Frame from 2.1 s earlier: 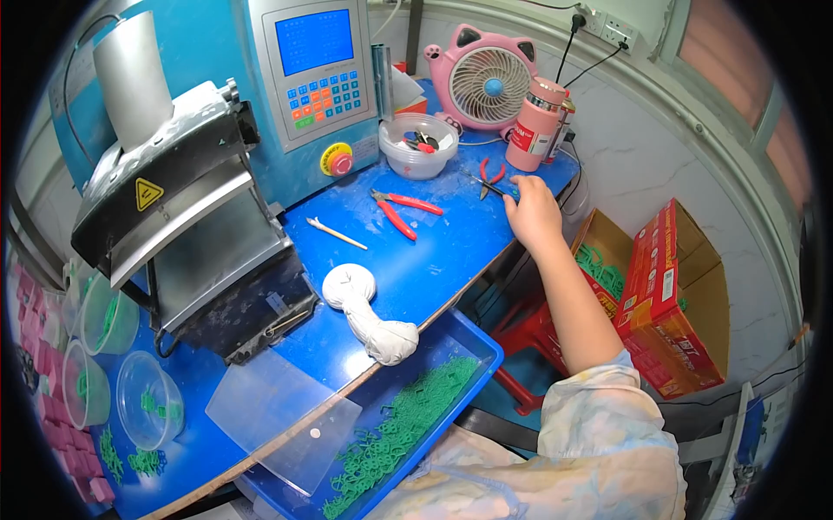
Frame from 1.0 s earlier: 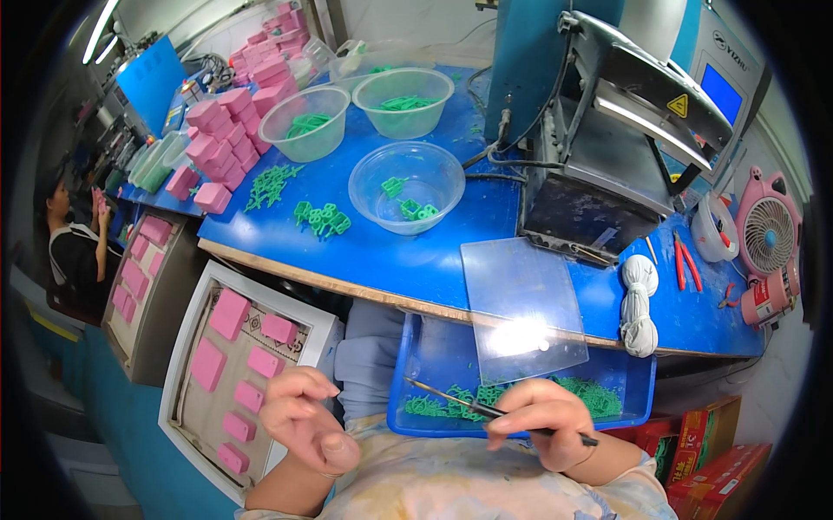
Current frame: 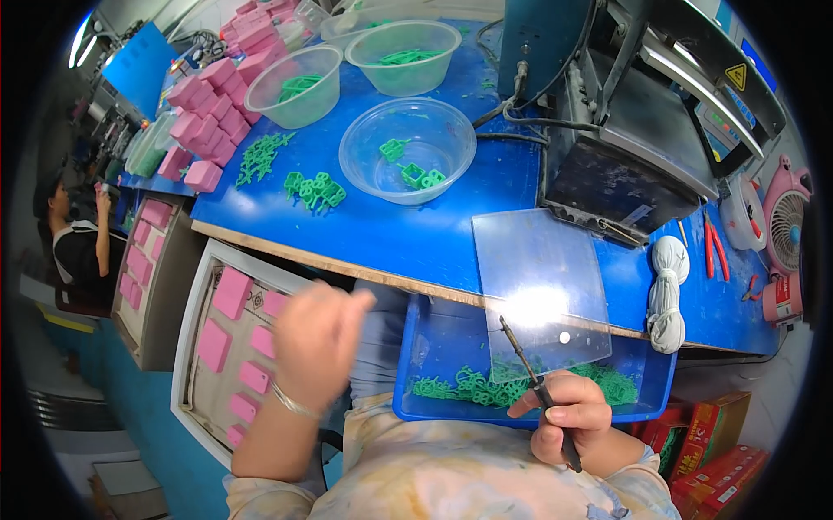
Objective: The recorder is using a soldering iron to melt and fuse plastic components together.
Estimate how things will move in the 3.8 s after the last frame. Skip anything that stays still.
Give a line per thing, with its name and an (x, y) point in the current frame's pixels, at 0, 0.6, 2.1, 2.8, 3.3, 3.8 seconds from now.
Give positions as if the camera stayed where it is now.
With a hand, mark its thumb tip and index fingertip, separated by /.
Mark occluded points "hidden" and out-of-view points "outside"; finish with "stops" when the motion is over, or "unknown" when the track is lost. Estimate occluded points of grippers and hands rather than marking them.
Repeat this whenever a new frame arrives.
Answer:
black-handled soldering iron: (544, 395) (539, 385) (544, 341) (545, 342) (541, 334) (556, 333)
green plastic ring cluster: (318, 188) (318, 188) (473, 392) (480, 396) stops
left hand: (362, 298)/(351, 308) (310, 191)/(301, 163) (474, 420)/(472, 383) (484, 417)/(494, 378) (483, 415)/(492, 380) (479, 428)/(497, 389)
right hand: (537, 430)/(554, 409) (525, 421)/(543, 400) (502, 388)/(523, 370) (504, 389)/(523, 377) (509, 382)/(525, 371) (530, 411)/(525, 371)

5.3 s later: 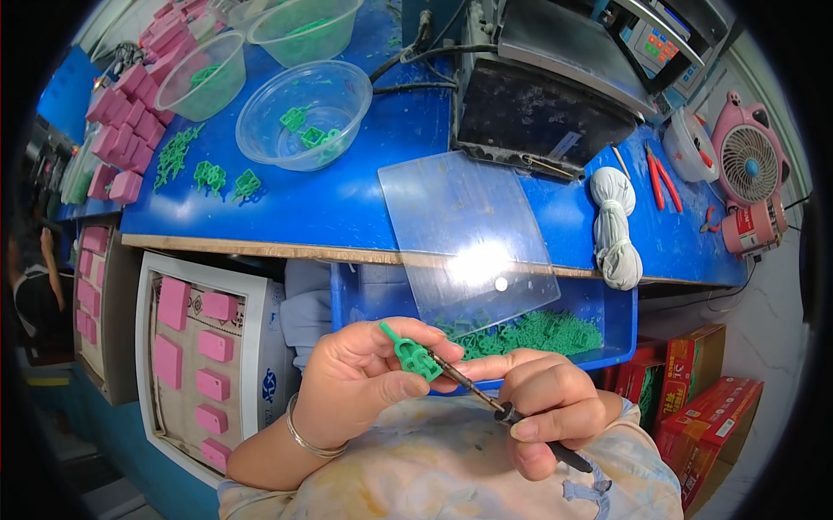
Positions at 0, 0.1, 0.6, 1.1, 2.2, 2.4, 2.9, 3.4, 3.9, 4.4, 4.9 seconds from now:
black-handled soldering iron: (505, 412) (505, 411) (502, 409) (500, 408) (521, 402) (519, 385) (527, 390) (500, 413) (494, 412) stops
left hand: (425, 389)/(433, 334) (426, 386)/(434, 331) (425, 383)/(433, 329) (425, 383)/(433, 329) (424, 387)/(432, 332) (421, 389)/(425, 332) (423, 393)/(429, 334) (412, 386)/(424, 323) (417, 386)/(424, 316) unknown
right hand: (511, 433)/(519, 428) (511, 433)/(519, 428) (507, 431)/(513, 423) (504, 429)/(515, 421) (524, 430)/(535, 418) (521, 416)/(532, 402) (526, 420)/(544, 406) (510, 438)/(515, 423) (504, 439)/(509, 424) (502, 437)/(508, 424) (498, 435)/(504, 423)

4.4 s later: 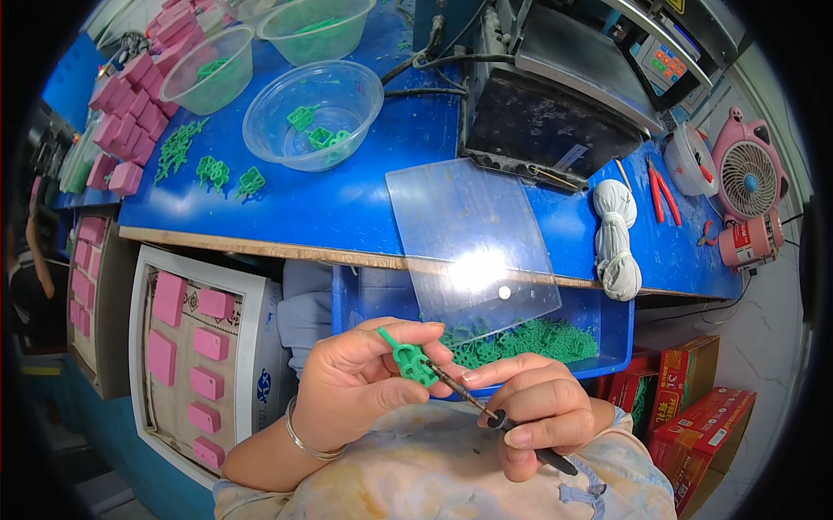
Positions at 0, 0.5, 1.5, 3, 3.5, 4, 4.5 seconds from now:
black-handled soldering iron: (497, 419) (495, 417) (517, 393) (504, 415) (503, 415) (502, 414) (520, 417)
right hand: (504, 442)/(512, 430) (501, 440)/(508, 428) (516, 426)/(537, 404) (507, 438)/(523, 429) (505, 437)/(520, 428) (505, 438)/(519, 427) (520, 441)/(539, 429)

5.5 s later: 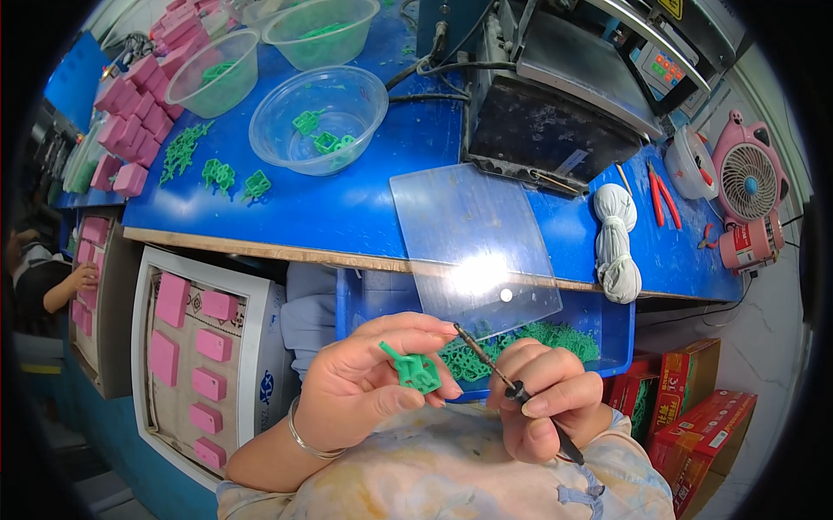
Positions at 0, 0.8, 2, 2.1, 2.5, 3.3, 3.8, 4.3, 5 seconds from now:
black-handled soldering iron: (517, 391) (523, 375) (632, 488) (615, 490) (540, 395) (500, 348) (484, 347) stops
green plastic ring cluster: (415, 370) (270, 199) (314, 129) stops
green plastic ring cluster: (256, 185) (256, 185) (354, 329) (362, 343) (391, 360) (408, 368) (415, 368) stops
left hand: (421, 402)/(437, 336) (270, 215)/(262, 183) (364, 355)/(352, 297) (379, 375)/(364, 315) (415, 386)/(404, 342) (429, 403)/(403, 349) (432, 403)/(406, 348) (430, 398)/(422, 343) (430, 394)/(421, 347)
right hand: (518, 427)/(533, 405) (530, 416)/(537, 389) outside outside (536, 448)/(514, 419) (456, 380)/(465, 356) (438, 382)/(455, 363) (438, 383)/(454, 367) (439, 374)/(453, 356)

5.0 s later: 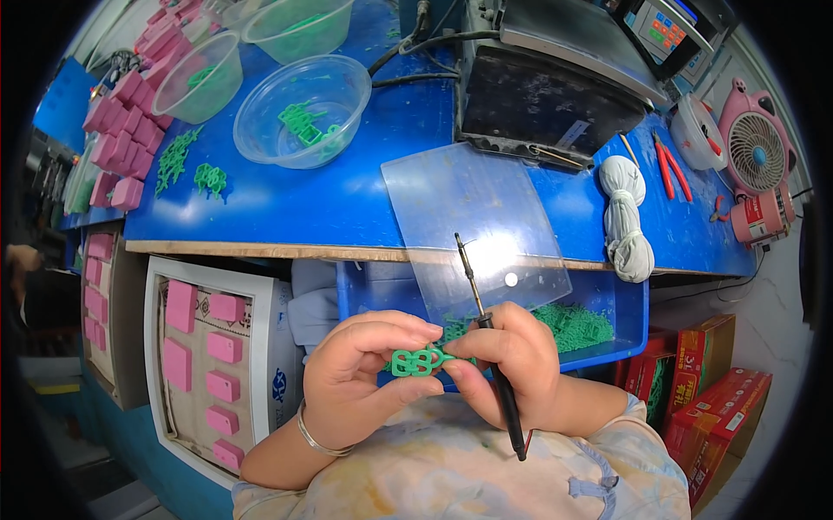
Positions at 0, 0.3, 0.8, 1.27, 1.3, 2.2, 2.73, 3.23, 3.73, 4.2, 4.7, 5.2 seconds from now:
black-handled soldering iron: (488, 333) (494, 321) (524, 337) (499, 364) (500, 364) (544, 332) (538, 396) (525, 402) (526, 394) (520, 397) stops
green plastic ring cluster: (418, 361) (440, 361) (371, 323) (357, 342) (356, 343) (413, 338) (416, 353) (416, 347) stops
left hand: (435, 389)/(422, 341) (428, 388)/(420, 359) (395, 345)/(389, 297) (405, 336)/(401, 332) (404, 336)/(400, 333) (413, 351)/(423, 301) (431, 372)/(425, 323) (414, 367)/(424, 306) stops
right hand: (444, 367)/(456, 348) (457, 351)/(466, 335) (565, 374)/(502, 357) (519, 393)/(487, 387) (519, 394)/(487, 388) (581, 358)/(544, 352) (549, 421)/(556, 399) (523, 426)/(538, 409) (529, 423)/(540, 408) (520, 422)/(535, 406) unknown

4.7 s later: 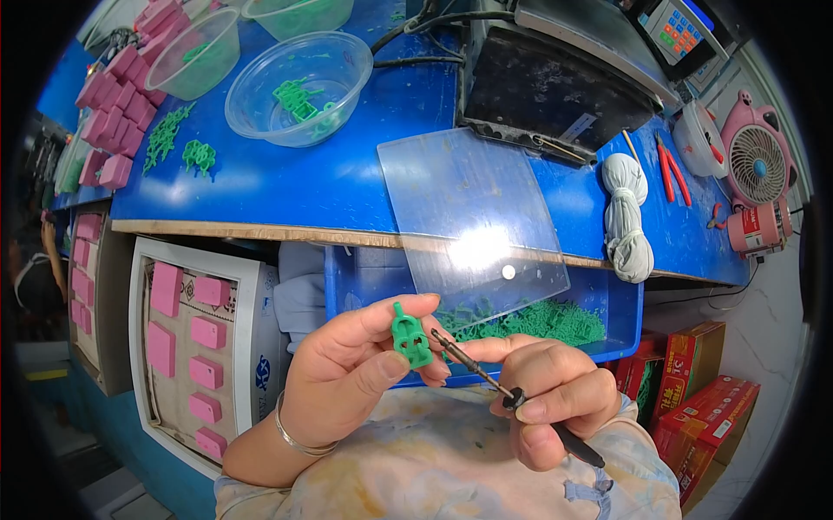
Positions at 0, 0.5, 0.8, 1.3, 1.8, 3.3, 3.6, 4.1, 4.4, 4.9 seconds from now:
black-handled soldering iron: (515, 399) (513, 400) (512, 401) (509, 400) (536, 390) (519, 405) (517, 410) (514, 410) stops

